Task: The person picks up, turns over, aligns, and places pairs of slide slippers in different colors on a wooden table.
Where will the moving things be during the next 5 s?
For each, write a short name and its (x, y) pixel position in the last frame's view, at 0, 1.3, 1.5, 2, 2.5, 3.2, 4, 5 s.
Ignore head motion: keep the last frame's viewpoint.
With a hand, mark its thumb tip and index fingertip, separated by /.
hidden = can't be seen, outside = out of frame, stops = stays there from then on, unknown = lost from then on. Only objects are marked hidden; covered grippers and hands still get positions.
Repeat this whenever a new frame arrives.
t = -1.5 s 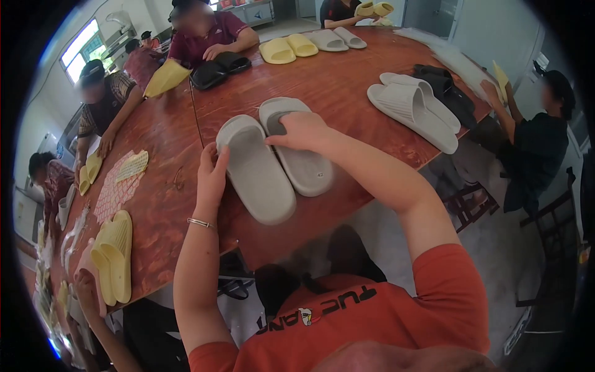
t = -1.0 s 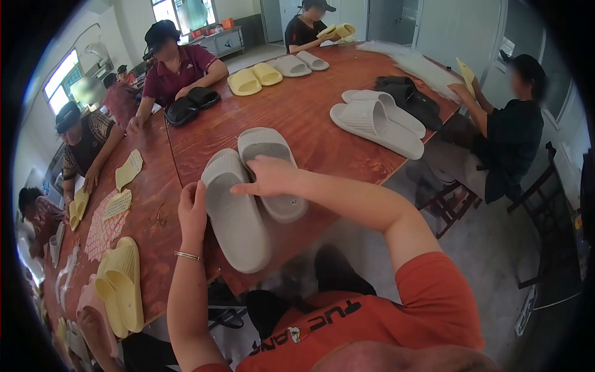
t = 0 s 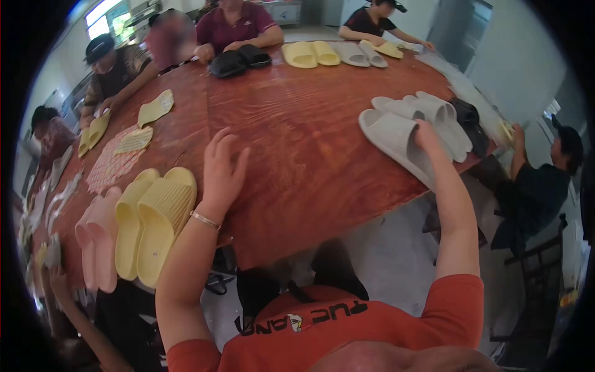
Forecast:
yellow slide slipper (left foot): (132, 221) (239, 165) (233, 157) (230, 174) (235, 165) stops
yellow slide slipper (right foot): (165, 225) (292, 156) (294, 156) (290, 161) (269, 160) (273, 154) stops
left hand: (247, 152)/(238, 139) (261, 151)/(247, 154) (268, 182)/(258, 175) (246, 165)/(233, 153) (217, 155)/(208, 148) (209, 151)/(202, 143) stops
right hand: (413, 127)/(411, 123) (322, 126)/(318, 115) (323, 126)/(318, 116) (317, 123)/(319, 119) (295, 146)/(301, 125) stops

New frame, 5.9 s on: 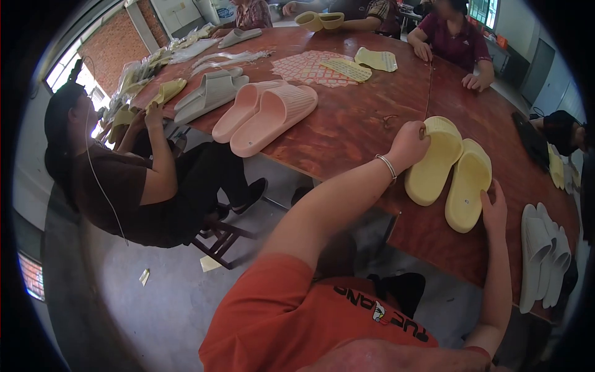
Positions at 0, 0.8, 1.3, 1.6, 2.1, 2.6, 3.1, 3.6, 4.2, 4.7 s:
left hand: (427, 137)/(423, 128) (432, 147)/(423, 134) outside outside outside outside (376, 339)/(381, 325) (379, 321)/(377, 312) (410, 292)/(417, 280) (440, 155)/(435, 125)

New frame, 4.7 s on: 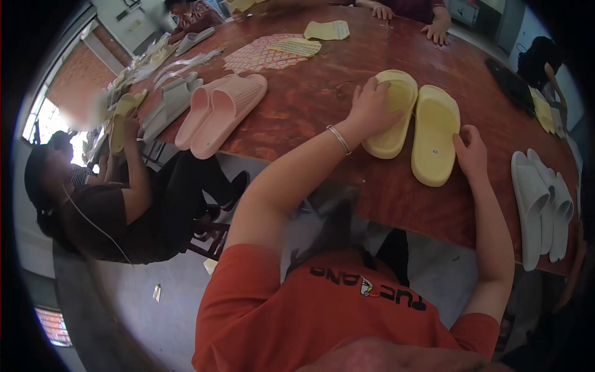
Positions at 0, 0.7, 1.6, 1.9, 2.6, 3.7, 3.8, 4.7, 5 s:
yellow slide slipper (left foot): (392, 113) (397, 108) (395, 115) (393, 118) (392, 119) (439, 176) (455, 198) (519, 188) (524, 199)
yellow slide slipper (right foot): (435, 135) (438, 125) (441, 123) (436, 126) (437, 128) (474, 146) (490, 167) (532, 177) (540, 203)
left hand: (395, 112)/(384, 83) (380, 94)/(371, 80) (379, 99)/(371, 82) (376, 99)/(371, 83) (381, 101)/(372, 86) (377, 78)/(377, 79) (378, 79)/(376, 80) (371, 83)/(366, 80) (269, 68)/(263, 57)
right hand: (455, 135)/(461, 129) (452, 132)/(462, 119) (458, 134)/(465, 118) (451, 138)/(458, 118) (449, 134)/(462, 117) (462, 161)/(467, 155) (477, 180)/(482, 175) (539, 165)/(543, 159) (493, 140)/(495, 131)

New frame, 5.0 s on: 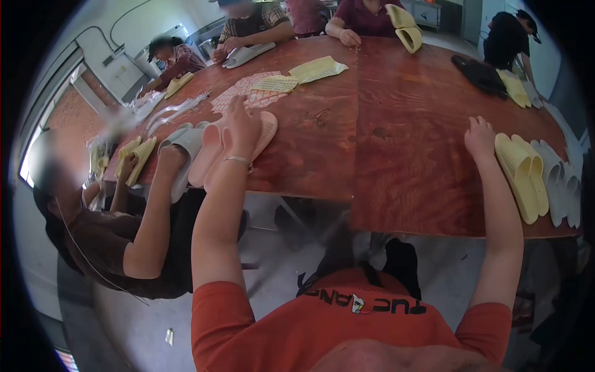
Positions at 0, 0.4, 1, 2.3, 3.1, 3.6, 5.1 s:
pink slide slipper (left foot): (206, 152) (227, 134) (238, 132) (407, 121) (358, 103) (373, 118) (382, 125)
pink slide slipper (right foot): (256, 135) (251, 146) (262, 153) (366, 106) (413, 124) (438, 121) (424, 129)
left hand: (253, 107)/(246, 97) (221, 123)/(225, 129) (249, 130)/(247, 128) (383, 101)/(396, 100) (404, 114)/(388, 89) (394, 123)/(387, 98) (365, 112)/(361, 99)
right hand: (472, 130)/(473, 121) (464, 133)/(463, 129) (463, 134)/(461, 130) (434, 137)/(432, 110) (429, 125)/(438, 103) (457, 122)/(463, 108) (446, 121)/(444, 115)

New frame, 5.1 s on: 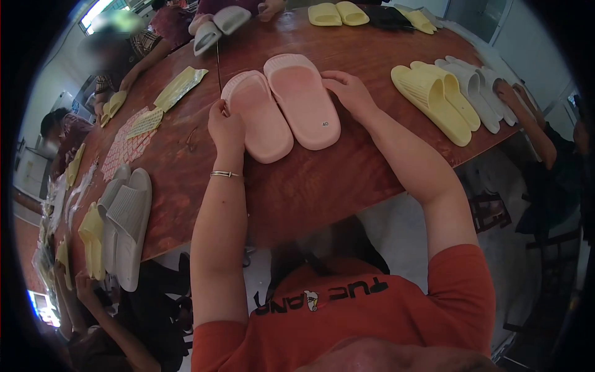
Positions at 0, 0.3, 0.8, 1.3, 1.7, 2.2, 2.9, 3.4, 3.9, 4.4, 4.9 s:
pink slide slipper (left foot): (258, 116) (256, 118) (259, 120) (259, 121) (260, 121) (259, 119) (238, 106) (250, 114) (263, 110) (267, 111) (254, 99)
pink slide slipper (right foot): (302, 100) (303, 103) (307, 106) (306, 106) (307, 106) (307, 101) (300, 87) (292, 105) (299, 101) (304, 103) (304, 92)
left hand: (232, 113)/(224, 101) (230, 112)/(223, 101) (237, 111)/(225, 100) (235, 114)/(227, 103) (235, 112)/(228, 102) (235, 109)/(228, 100) (236, 95)/(249, 82) (258, 106)/(276, 101) (275, 108)/(286, 105) (286, 110)/(289, 108) (262, 102)/(259, 104)
right hand: (324, 82)/(320, 76) (320, 85)/(323, 77) (323, 91)/(324, 77) (331, 81)/(333, 71) (324, 91)/(327, 79) (319, 97)/(325, 73) (326, 86)/(310, 75) (307, 103)/(297, 99) (308, 101)/(299, 103) (309, 103)/(300, 108) (317, 86)/(310, 87)

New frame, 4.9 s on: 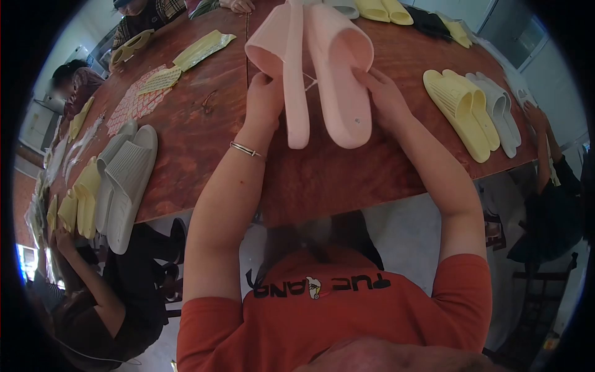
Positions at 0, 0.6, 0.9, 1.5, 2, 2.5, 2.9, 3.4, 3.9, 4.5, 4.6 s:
pink slide slipper (left foot): (286, 71) (285, 74) (294, 96) (321, 101) (334, 102) (417, 124) (420, 104) (423, 98) stops
pink slide slipper (right foot): (340, 74) (366, 68) (361, 87) (364, 84) (368, 82) (418, 81) (431, 72) (437, 74) (452, 92) stops
left hand: (294, 75)/(288, 77) (260, 68)/(254, 72) (278, 74)/(260, 71) (300, 78)/(287, 75) (282, 61)/(278, 68) (285, 66)/(281, 72) (289, 74)/(282, 73) (289, 75)/(282, 73) (285, 83)/(277, 75) (108, 183)/(97, 180) (116, 189)/(106, 188)
right hand: (354, 71)/(345, 71) (389, 57)/(377, 61) (385, 57)/(395, 53) (338, 84)/(360, 72) (344, 69)/(353, 69) (432, 102)/(434, 99) (437, 86)/(439, 83) (439, 78)/(440, 69) (340, 86)/(331, 63) (327, 97)/(324, 89) (327, 97)/(324, 89)

